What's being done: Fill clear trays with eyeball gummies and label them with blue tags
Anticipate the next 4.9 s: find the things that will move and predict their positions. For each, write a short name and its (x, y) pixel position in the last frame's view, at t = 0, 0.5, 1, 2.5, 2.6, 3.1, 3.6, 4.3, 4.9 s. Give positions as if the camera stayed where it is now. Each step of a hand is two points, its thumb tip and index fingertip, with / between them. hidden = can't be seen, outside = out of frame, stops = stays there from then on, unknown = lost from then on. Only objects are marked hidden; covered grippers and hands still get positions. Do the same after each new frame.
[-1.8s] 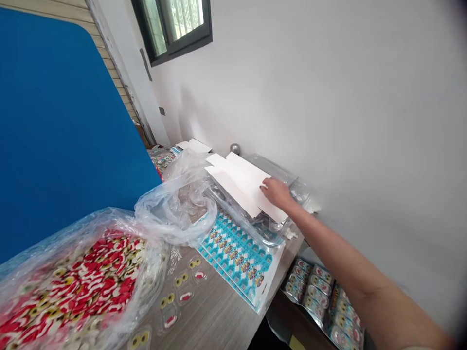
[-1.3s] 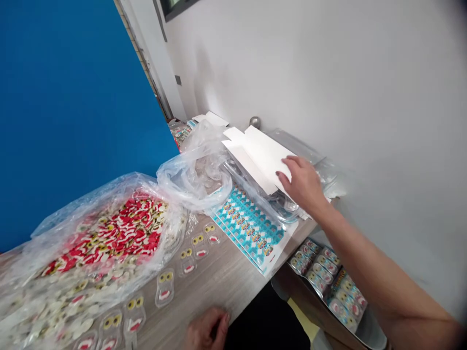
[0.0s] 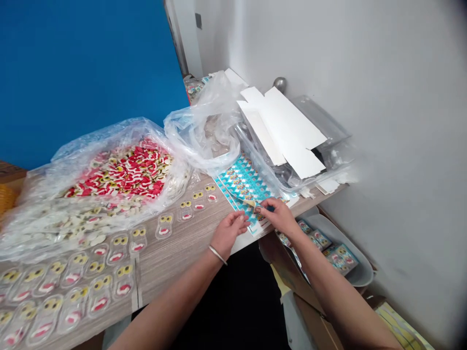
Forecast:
blue label sticker sheet: (244, 191) (249, 196) (244, 203) (244, 203) (244, 203) (245, 203) (244, 203) (245, 205) (250, 209)
blue bow-shaped label: hidden hidden hidden (230, 246) (230, 246) (229, 247) (228, 248) (235, 242) (229, 233)
left hand: (244, 215)/(244, 214) (228, 204)/(241, 204) (225, 253)/(222, 253) (231, 250)/(231, 251) (231, 250)/(231, 250) (232, 248)/(232, 252) (229, 248)/(230, 251) (219, 255)/(224, 248) (212, 248)/(225, 246)
right hand: (257, 208)/(261, 213) (243, 229)/(247, 232) (231, 249)/(228, 247) (235, 248)/(230, 248) (234, 250)/(228, 249) (234, 248)/(230, 251) (232, 250)/(228, 254) (240, 239)/(240, 244) (232, 247)/(231, 244)

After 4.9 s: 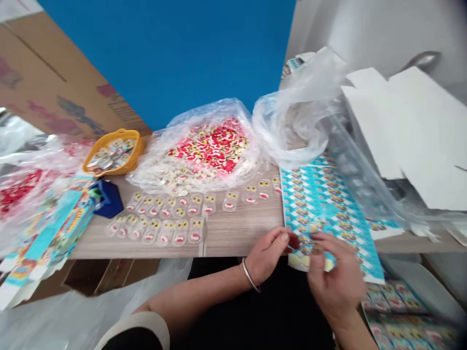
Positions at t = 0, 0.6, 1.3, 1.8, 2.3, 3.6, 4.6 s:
blue label sticker sheet: (325, 216) (296, 215) stops
blue bow-shaped label: (312, 233) (126, 228) (224, 238) (231, 234) (231, 230) (212, 247) (224, 235)
clear tray of eyeball gummies: (196, 230) (194, 231) (230, 231) (230, 231) (231, 231) (215, 248) (227, 233)
left hand: (286, 239)/(297, 243) (126, 242)/(128, 244) (215, 237)/(213, 245) (225, 230)/(224, 235) (225, 227)/(222, 224) (211, 246)/(211, 248) (226, 232)/(224, 233)
right hand: (314, 249)/(314, 245) (190, 247)/(188, 226) (248, 234)/(246, 229) (239, 236)/(240, 236) (239, 232)/(239, 221) (224, 243)/(230, 249) (233, 232)/(234, 232)

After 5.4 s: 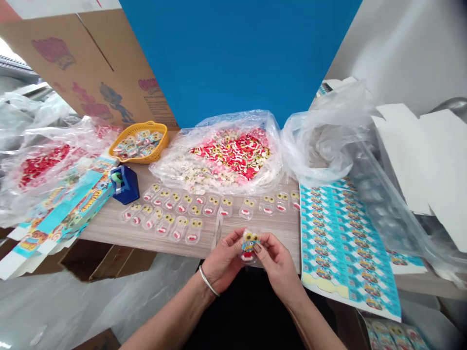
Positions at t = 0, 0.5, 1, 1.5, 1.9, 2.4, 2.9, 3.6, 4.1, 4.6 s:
blue label sticker sheet: (343, 245) (343, 245) (343, 245) (343, 245) (341, 235) (339, 237) (337, 236) (329, 234) (343, 246) (343, 246)
blue bow-shaped label: (248, 247) (217, 222) hidden hidden hidden hidden hidden hidden hidden hidden
clear tray of eyeball gummies: (249, 246) (217, 222) hidden hidden hidden hidden hidden hidden hidden hidden
blue bow-shaped label: hidden hidden hidden hidden hidden (314, 270) (312, 267) (375, 272) (245, 232) (133, 240)
left hand: (249, 242)/(249, 237) (219, 214)/(215, 217) (165, 164)/(159, 161) (302, 259)/(294, 249) (316, 275)/(303, 265) (316, 270)/(304, 265) (317, 271)/(311, 266) (311, 275)/(325, 277) (237, 241)/(237, 246) (134, 246)/(139, 248)
right hand: (256, 245)/(254, 246) (246, 244)/(245, 244) (257, 245)/(255, 245) (320, 275)/(320, 261) (327, 288)/(321, 283) (315, 272)/(313, 266) (318, 264)/(312, 265) (389, 283)/(380, 279) (244, 269)/(231, 260) (192, 250)/(189, 230)

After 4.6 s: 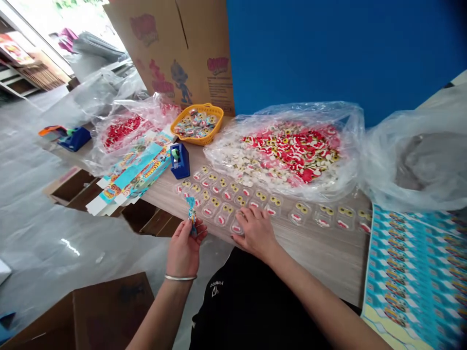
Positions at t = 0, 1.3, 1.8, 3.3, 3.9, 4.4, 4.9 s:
blue bow-shaped label: (193, 214) (308, 253) (302, 248) (308, 253) (313, 243) (328, 256) (332, 262)
clear tray of eyeball gummies: (239, 224) (307, 250) (301, 252) (311, 257) (312, 244) (329, 259) (335, 266)
left hand: (195, 220)/(195, 222) (301, 247)/(297, 243) (296, 244)/(287, 236) (314, 255)/(304, 247) (317, 242)/(303, 233) (330, 254)/(317, 246) (343, 266)/(332, 259)
right hand: (235, 237)/(236, 218) (316, 259)/(321, 258) (311, 257)/(312, 245) (318, 257)/(321, 262) (335, 259)/(327, 241) (360, 269)/(344, 267) (348, 269)/(328, 258)

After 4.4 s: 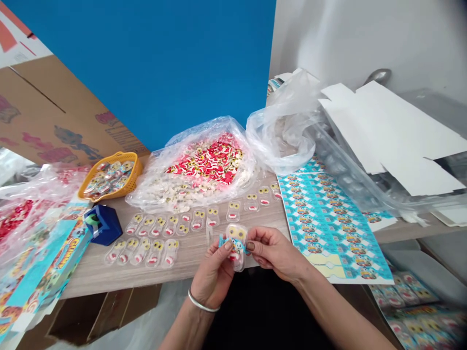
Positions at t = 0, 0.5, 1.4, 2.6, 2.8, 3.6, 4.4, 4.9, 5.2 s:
blue bow-shaped label: (233, 245) (241, 247) (245, 241) hidden hidden hidden hidden hidden hidden
clear tray of eyeball gummies: (235, 247) (243, 249) (248, 242) hidden hidden hidden hidden hidden hidden
clear tray of eyeball gummies: (169, 254) (169, 254) (169, 254) (169, 254) (169, 254) (170, 261) (243, 246) (246, 242) (246, 242)
left hand: (233, 244)/(230, 241) (243, 247)/(243, 244) (235, 240)/(234, 240) unknown

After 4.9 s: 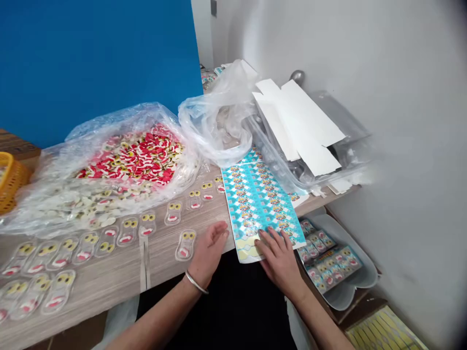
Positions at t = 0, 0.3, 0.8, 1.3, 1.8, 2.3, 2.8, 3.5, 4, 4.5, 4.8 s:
blue bow-shaped label: hidden hidden (239, 239) (238, 236) (244, 227) (237, 229) (185, 252) (173, 280) (160, 282) (169, 286) (161, 285)
clear plastic tray lid: hidden hidden hidden hidden hidden hidden hidden (204, 237) (202, 235) (196, 244) (188, 247)
left hand: (231, 231)/(227, 225) (237, 242)/(228, 238) (241, 241)/(237, 243) (241, 240)/(239, 239) (237, 245)/(247, 243) (226, 228)/(236, 232) (178, 254)/(180, 259) (162, 274)/(164, 278) (147, 279)/(147, 279) (158, 281)/(158, 281) (149, 283)/(150, 282)
right hand: (261, 254)/(254, 242) (246, 263)/(246, 247) (240, 239)/(235, 237) (241, 232)/(238, 237) (248, 222)/(247, 228) (241, 246)/(234, 242) (198, 250)/(194, 232) (210, 249)/(203, 226) (207, 247)/(201, 228) (198, 257)/(192, 236) (189, 261)/(181, 240)

